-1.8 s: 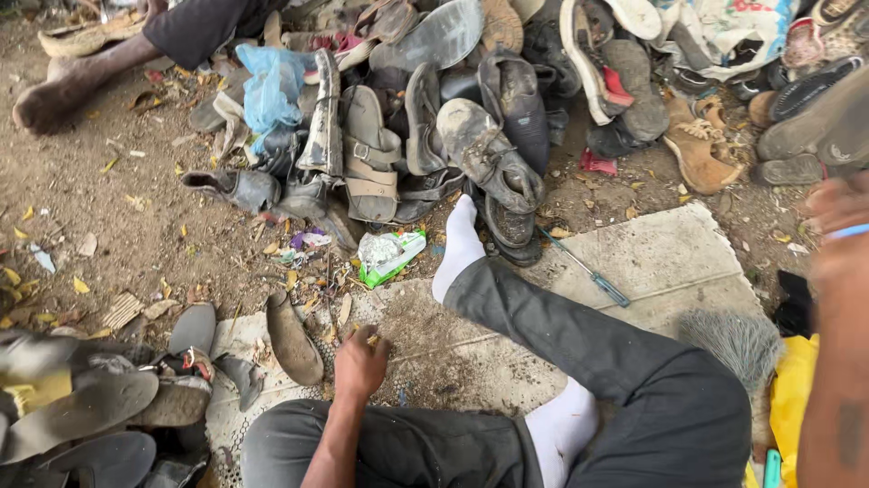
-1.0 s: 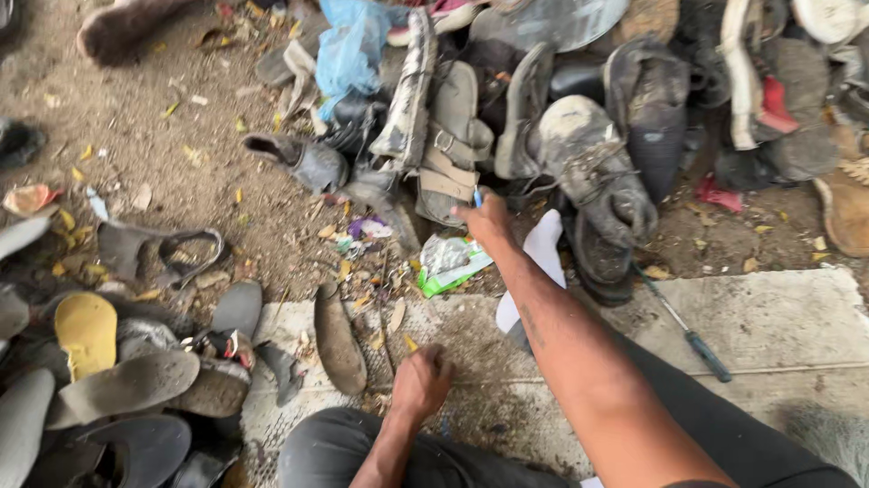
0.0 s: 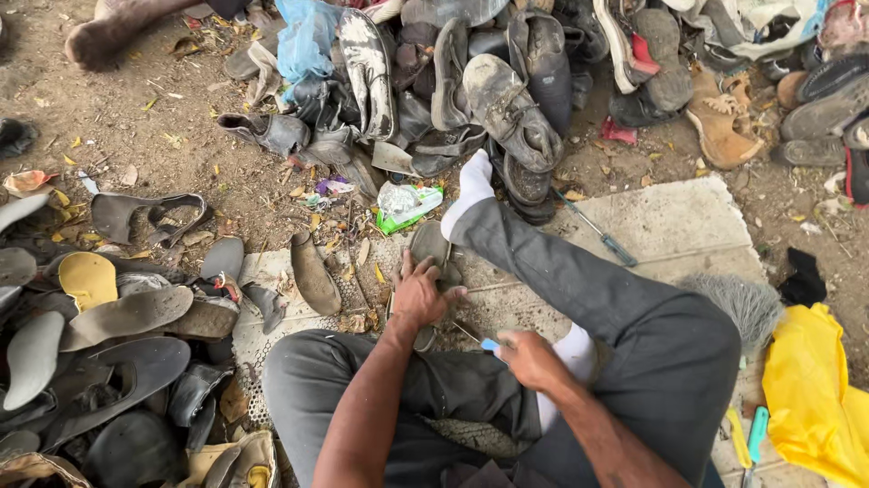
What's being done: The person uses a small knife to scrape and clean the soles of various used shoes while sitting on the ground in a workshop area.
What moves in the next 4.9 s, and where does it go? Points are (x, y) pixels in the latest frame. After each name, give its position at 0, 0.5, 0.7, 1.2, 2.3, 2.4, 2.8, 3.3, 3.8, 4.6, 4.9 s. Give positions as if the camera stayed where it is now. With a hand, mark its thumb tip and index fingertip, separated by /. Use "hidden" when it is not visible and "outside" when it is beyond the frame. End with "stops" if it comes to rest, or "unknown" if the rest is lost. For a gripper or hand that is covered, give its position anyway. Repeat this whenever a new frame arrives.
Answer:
small knife with blue handle: (478, 339) (487, 291) (457, 263) (442, 268) (405, 256) (409, 265) (416, 278) (412, 283) (448, 313) (449, 333) (444, 336)
tan sandal straps: (416, 294) (430, 304) (427, 304) (424, 308) (413, 306) (414, 308) (412, 298) (400, 305) (407, 311) (418, 321) (411, 311)
left hand: (469, 295)/(442, 274) (431, 274)/(419, 266) (426, 276)/(417, 280) (424, 282)/(414, 284) (362, 269)/(362, 268) (362, 269)/(361, 269) (366, 272)/(365, 274) (348, 296)/(350, 296) (431, 314)/(424, 313) (413, 328)/(414, 318) (410, 313)/(402, 312)
right hand: (498, 345)/(497, 335) (507, 317)/(505, 317) (473, 279)/(471, 275) (458, 282)/(462, 287) (422, 274)/(417, 260) (432, 282)/(422, 272) (429, 289)/(424, 277) (437, 297)/(422, 290) (452, 313)/(445, 303) (469, 341)/(454, 331) (462, 347)/(455, 343)

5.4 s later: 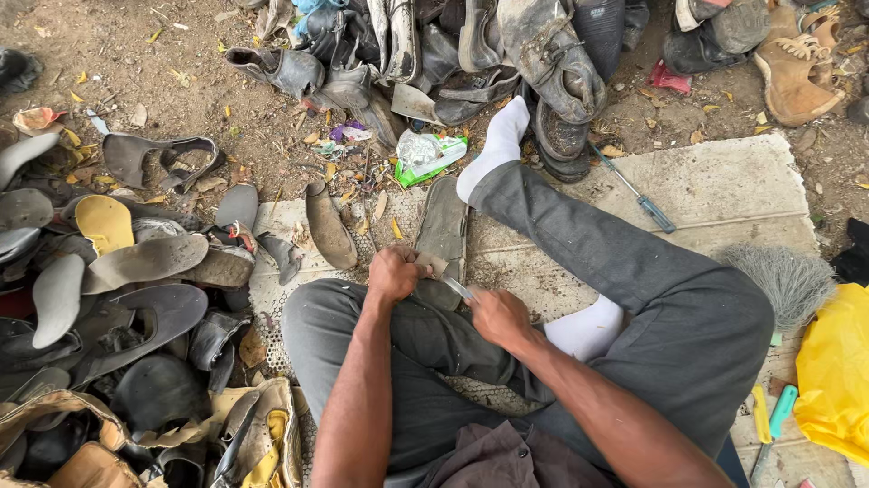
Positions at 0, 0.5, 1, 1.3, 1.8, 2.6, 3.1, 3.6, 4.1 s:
small knife with blue handle: (460, 289) (456, 297) (419, 261) (406, 248) (437, 288) (471, 279) (478, 269) (512, 256) (525, 259)
grey-brown strapped sandal: (441, 243) (453, 242) (441, 251) (438, 245) (443, 246) (446, 252) (446, 252) (466, 262) (491, 299)
tan sandal straps: (429, 266) (420, 254) (386, 289) (390, 284) (393, 284) (265, 302) hidden hidden hidden
left hand: (432, 269)/(417, 268) (416, 260)/(416, 260) (384, 295)/(371, 299) (385, 301)/(373, 293) (380, 303)/(361, 302) (251, 316)/(256, 304) (409, 265)/(393, 264) (444, 261)/(444, 266) (449, 256)/(432, 240)
right hand: (471, 299)/(473, 302) (472, 314)/(477, 321) (439, 271)/(434, 259) (425, 264)/(420, 250) (456, 310)/(451, 291) (462, 295)/(471, 283) (474, 287)/(484, 293) (489, 280)/(501, 276) (519, 296)/(533, 289)

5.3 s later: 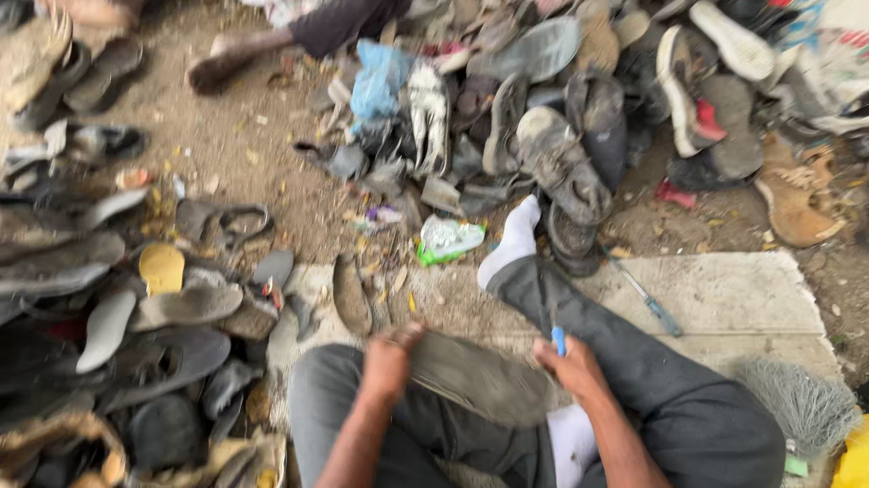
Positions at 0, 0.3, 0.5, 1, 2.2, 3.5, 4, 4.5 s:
small knife with blue handle: (557, 332) (517, 324) (491, 338) (483, 334) (494, 324) (494, 345) (505, 352) (496, 342)
grey-brown strapped sandal: (478, 377) (46, 395) hidden hidden hidden hidden hidden hidden
small black shoe: hidden hidden hidden hidden (455, 314) (462, 317) (456, 316) (445, 330)
left hand: (403, 339)/(412, 333) (230, 407)/(236, 395) (218, 410)/(220, 408) (402, 220)/(387, 205) (414, 310)/(421, 299) (457, 339)/(457, 325) (467, 304)/(462, 309) (395, 279)/(389, 287)
right hand: (535, 351)/(540, 352) (509, 336)/(510, 351) (483, 345)/(487, 357) (481, 352)/(493, 359) (497, 348)/(496, 360) (498, 359)/(502, 356) (512, 366)/(516, 363) (504, 361)/(506, 358)

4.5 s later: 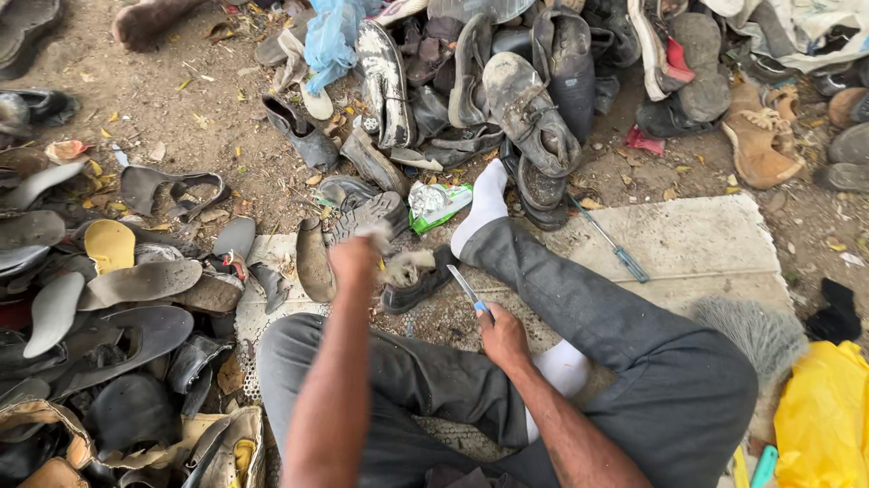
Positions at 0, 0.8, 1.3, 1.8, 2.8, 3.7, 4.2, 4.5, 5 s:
small knife with blue handle: (470, 293) (465, 287) (459, 289) (456, 283) (455, 285) (449, 294) (445, 310) (443, 307) (435, 338)
small black shoe: (418, 279) (418, 279) (419, 282) (416, 283) (434, 264) (430, 263) (436, 267) (438, 268) (431, 267)
crumpled white stuffing scrap: (372, 239) (214, 230) stops
long white stuffing scrap: hidden (366, 247) (156, 278) stops
ragged white stuffing scrap: hidden hidden (410, 278) (168, 231) (223, 266) stops
left hand: (366, 237)/(360, 246) (337, 248)/(339, 245) (388, 293)/(402, 262) (219, 245)/(218, 251) (434, 279)/(428, 275) (431, 275)/(426, 274) (434, 277)/(431, 275) (434, 277)/(432, 275) (442, 274)/(437, 272)
right hand: (479, 310)/(480, 307) (473, 306)/(474, 305) (467, 306)/(468, 305) (466, 305)/(466, 303) (463, 300)/(469, 296) (462, 308)/(464, 304) (450, 315)/(450, 326) (443, 317)/(447, 327) (445, 350)/(444, 351)

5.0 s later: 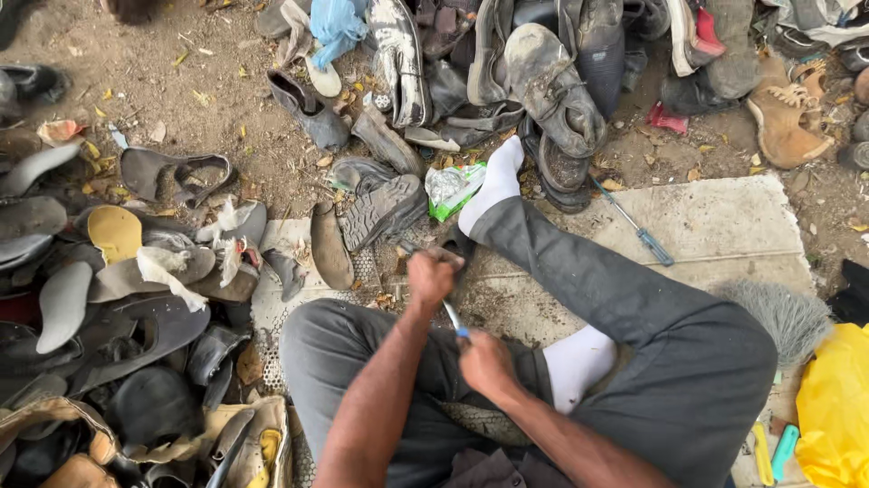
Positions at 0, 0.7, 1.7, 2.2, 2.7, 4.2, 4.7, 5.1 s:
small knife with blue handle: (456, 323) (488, 297) (510, 278) (491, 278) (469, 275) (481, 268) (481, 252) (471, 285)
small black shoe: (452, 249) (479, 256) (498, 238) (494, 242) (473, 227) (473, 233) (470, 225) (468, 222)
left hand: (463, 257)/(457, 255) (484, 239)/(481, 241) (495, 263)/(489, 258) (488, 248)/(486, 245) (478, 234)/(472, 232) (477, 245)/(466, 247) (471, 240)/(469, 236) (467, 235)/(464, 232)
right hand: (466, 334)/(464, 336) (487, 319)/(490, 322) (512, 289)/(515, 297) (490, 280)/(492, 287) (468, 275)/(469, 277) (483, 281)/(484, 279) (482, 261)/(485, 263) (477, 302)/(477, 302)

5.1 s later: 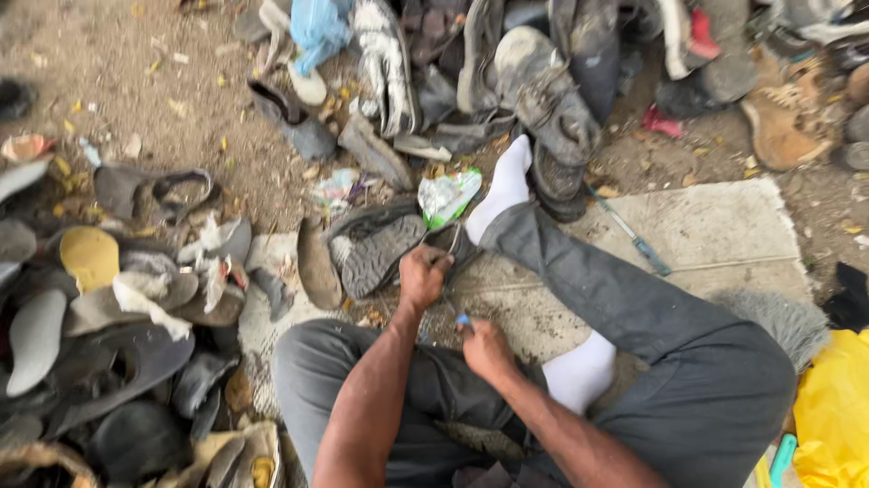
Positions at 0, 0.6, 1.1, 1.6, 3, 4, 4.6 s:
small knife with blue handle: (458, 312) (460, 317) (441, 332) (452, 352) (459, 330) (435, 298) (437, 308)
small black shoe: (451, 249) (454, 256) (452, 268) (444, 271) (378, 287) (364, 298) (358, 304)
left hand: (451, 263)/(447, 260) (452, 258)/(452, 258) (440, 251)/(441, 254) (452, 264)/(431, 257) (402, 302)/(379, 306) (389, 304)/(368, 304) (389, 306)/(366, 300)
right hand: (465, 330)/(465, 329) (459, 330)/(460, 342) (435, 347)/(430, 352) (447, 363)/(442, 367) (481, 346)/(466, 329) (461, 306)/(449, 295) (457, 312)/(454, 316)

